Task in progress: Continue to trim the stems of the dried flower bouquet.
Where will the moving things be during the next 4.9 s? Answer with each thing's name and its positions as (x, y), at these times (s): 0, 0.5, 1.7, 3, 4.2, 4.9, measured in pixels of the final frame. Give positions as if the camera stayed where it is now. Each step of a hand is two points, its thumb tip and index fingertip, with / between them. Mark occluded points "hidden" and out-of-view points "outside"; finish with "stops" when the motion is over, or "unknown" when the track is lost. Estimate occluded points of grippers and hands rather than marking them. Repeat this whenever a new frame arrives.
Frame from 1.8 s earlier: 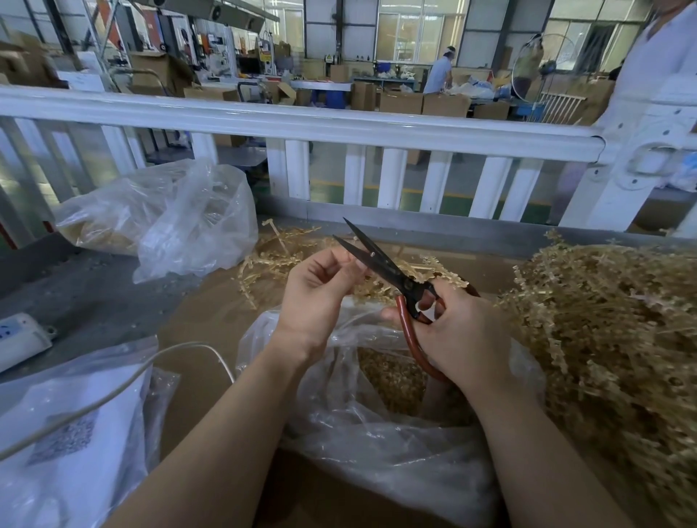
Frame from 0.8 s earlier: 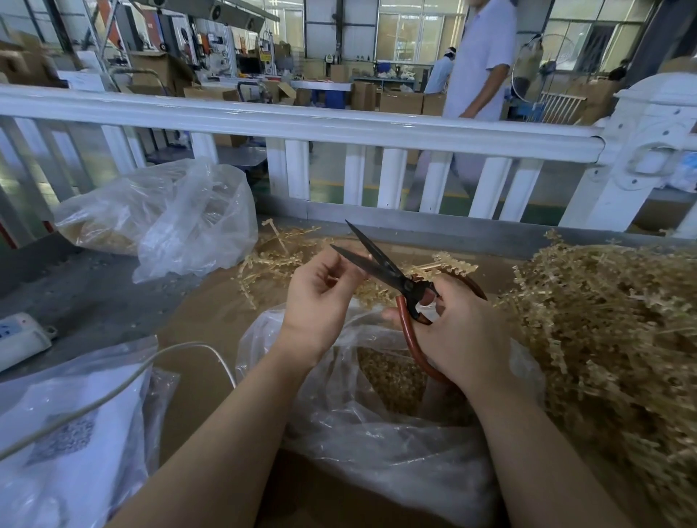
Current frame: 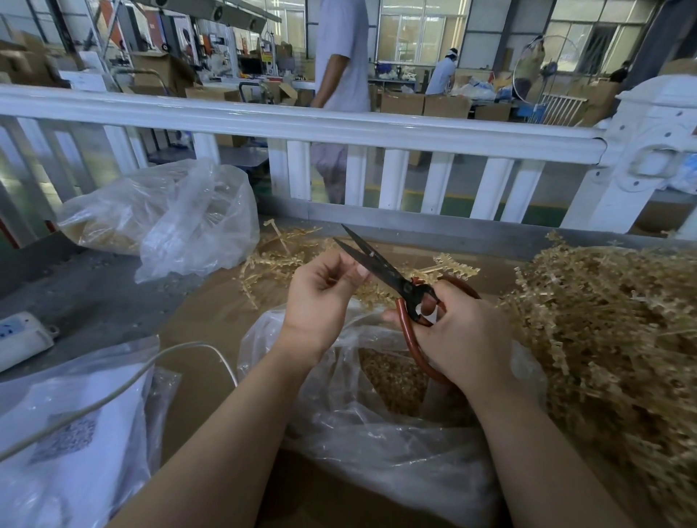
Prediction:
red-handled scissors: (412, 294) (421, 283) (419, 282) (410, 292) stops
golden dried flower sprig: (399, 277) (401, 280) (351, 266) (352, 257) stops
left hand: (360, 267)/(363, 275) (361, 268)/(372, 269) (324, 240)/(328, 244) (354, 265)/(366, 270) (367, 272)/(372, 280) (367, 270)/(375, 273)
right hand: (386, 305)/(428, 319) (399, 296)/(409, 299) (392, 301)/(413, 295) (384, 311)/(418, 307) (385, 307)/(424, 307) (388, 302)/(417, 312)

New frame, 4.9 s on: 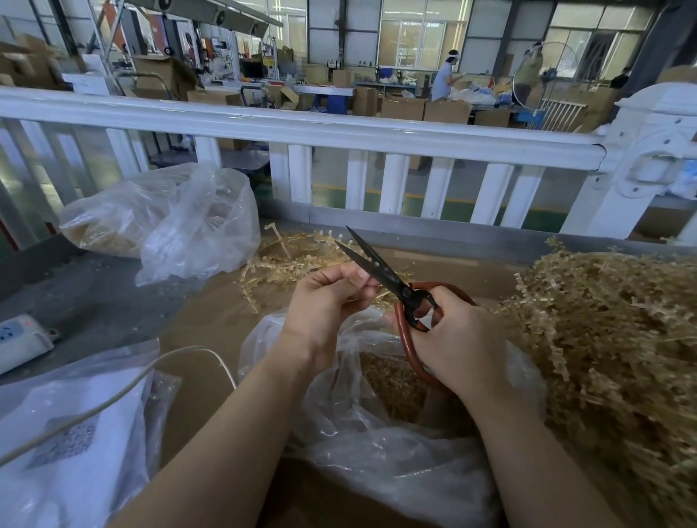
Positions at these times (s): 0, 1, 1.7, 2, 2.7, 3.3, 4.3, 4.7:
red-handled scissors: (409, 298) (411, 296) (411, 297) (411, 297) (414, 294) (412, 294) (420, 286) (427, 281)
golden dried flower sprig: (354, 263) (353, 263) (350, 261) (350, 261) (361, 266) (363, 267) (368, 271) (375, 273)
left hand: (368, 275)/(376, 278) (365, 279)/(371, 279) (367, 273)/(373, 276) (367, 269)/(365, 276) (381, 279)/(376, 279) (377, 274)/(380, 281) (379, 279)/(359, 281) (342, 245)/(365, 245)
right hand: (389, 308)/(417, 318) (384, 317)/(417, 307) (391, 314)/(417, 314) (389, 315)/(418, 318) (389, 314)/(421, 314) (387, 310)/(416, 315) (402, 300)/(407, 305) (409, 295)/(413, 302)

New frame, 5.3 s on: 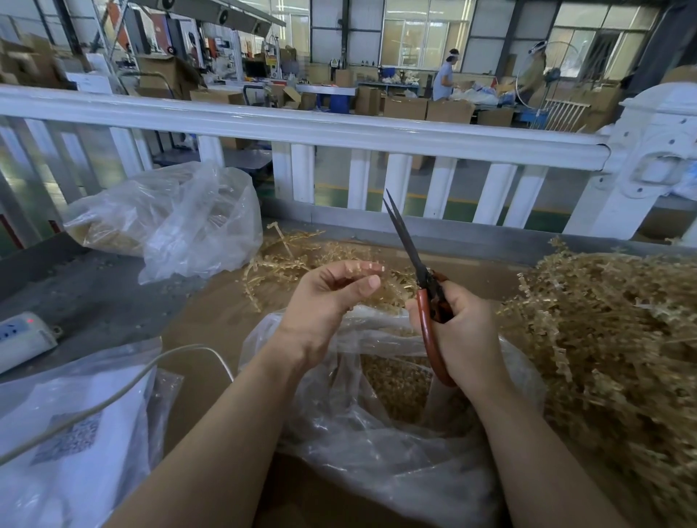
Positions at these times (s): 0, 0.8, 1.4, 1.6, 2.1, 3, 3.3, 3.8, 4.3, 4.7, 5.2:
red-handled scissors: (426, 283) (409, 296) (409, 298) stops
golden dried flower sprig: (381, 279) (365, 281) (367, 284) (367, 285) (367, 287) (367, 289) (368, 289) (370, 292) stops
left hand: (381, 285)/(382, 273) (352, 266)/(361, 261) (358, 276)/(370, 268) (361, 275)/(373, 271) (355, 276)/(374, 275) (354, 277)/(366, 275) (353, 279)/(364, 277) (363, 287)/(370, 290) (361, 282)/(367, 295) (356, 284)/(366, 296) (362, 288)/(373, 296)
right hand: (408, 297)/(414, 307) (383, 321)/(414, 302) (384, 320)/(416, 308) (382, 319)/(415, 310) (383, 319)/(417, 307) (383, 319)/(410, 309) (381, 320)/(413, 301) (380, 321)/(411, 304) (383, 320)/(414, 312) (383, 316)/(412, 305) (382, 323)/(408, 308)

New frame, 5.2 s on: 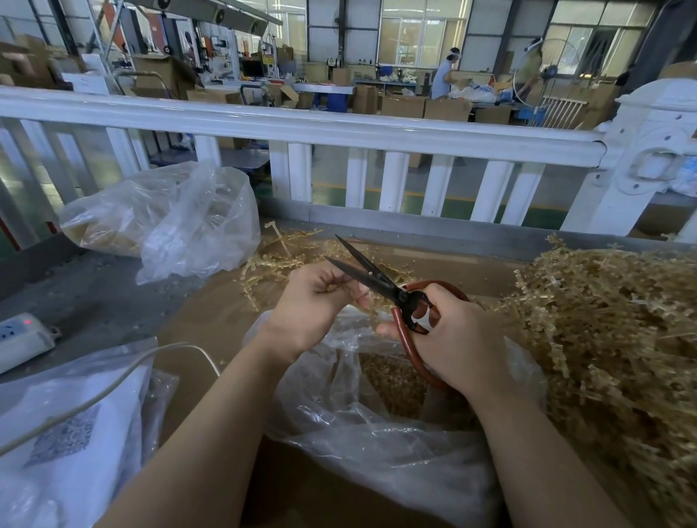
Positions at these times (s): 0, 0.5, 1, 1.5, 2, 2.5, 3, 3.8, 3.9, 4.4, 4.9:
red-handled scissors: (403, 299) (404, 299) (416, 285) (459, 270) (459, 271) (465, 270) (471, 267) (449, 266) (453, 266) (440, 271) (426, 279)
golden dried flower sprig: (368, 295) (371, 293) (386, 285) (390, 274) (385, 277) (383, 272) (384, 264) (384, 286) (386, 297) (393, 295) (375, 280)
left hand: (359, 287)/(370, 294) (363, 282)/(367, 294) (369, 273)/(377, 282) (345, 243)/(358, 278) (394, 310)/(398, 296) (397, 318)/(399, 285) (396, 290)/(395, 293) (380, 291)/(353, 268) (400, 308)/(380, 309) (414, 306)/(408, 304) (377, 279)/(378, 278)
right hand: (379, 321)/(405, 305) (376, 322)/(405, 310) (389, 306)/(395, 299) (420, 291)/(421, 289) (420, 291)/(420, 289) (424, 291)/(425, 288) (428, 284)/(431, 281) (408, 294)/(416, 293) (411, 292)/(419, 291) (403, 297)/(406, 294) (395, 300)/(413, 290)

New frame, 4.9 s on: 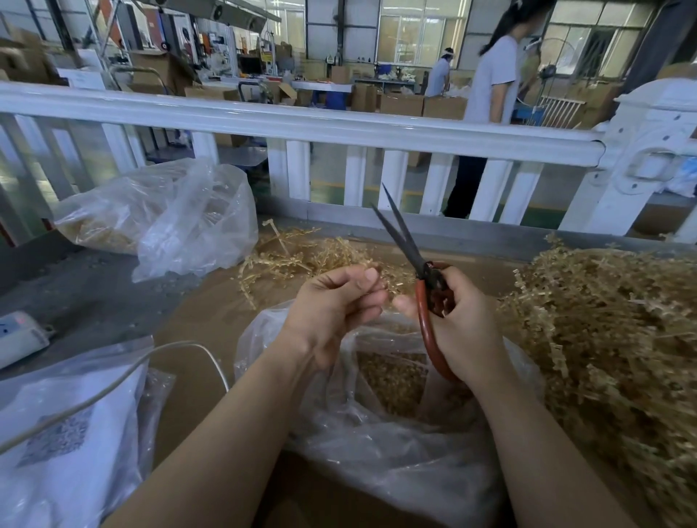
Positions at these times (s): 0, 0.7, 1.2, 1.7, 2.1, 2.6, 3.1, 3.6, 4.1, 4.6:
red-handled scissors: (427, 277) (415, 290) (413, 293) (413, 292) (414, 290) (414, 292) (414, 290) (409, 293) stops
golden dried flower sprig: (376, 278) (358, 257) stops
left hand: (378, 277)/(379, 276) (373, 273)/(369, 260) (374, 271)/(373, 268) (370, 269)/(367, 257) (370, 277)/(370, 275) (371, 277)/(376, 268) (371, 279)/(367, 275) (365, 281)/(363, 283) (367, 280)/(363, 276) (369, 281)/(364, 274)
right hand: (396, 298)/(414, 288) (386, 314)/(417, 300) (384, 317)/(413, 305) (385, 314)/(418, 310) (390, 313)/(419, 300) (386, 311)/(424, 312) (389, 311)/(420, 303) (385, 314)/(414, 304) (385, 315)/(417, 313) (382, 317)/(429, 328)

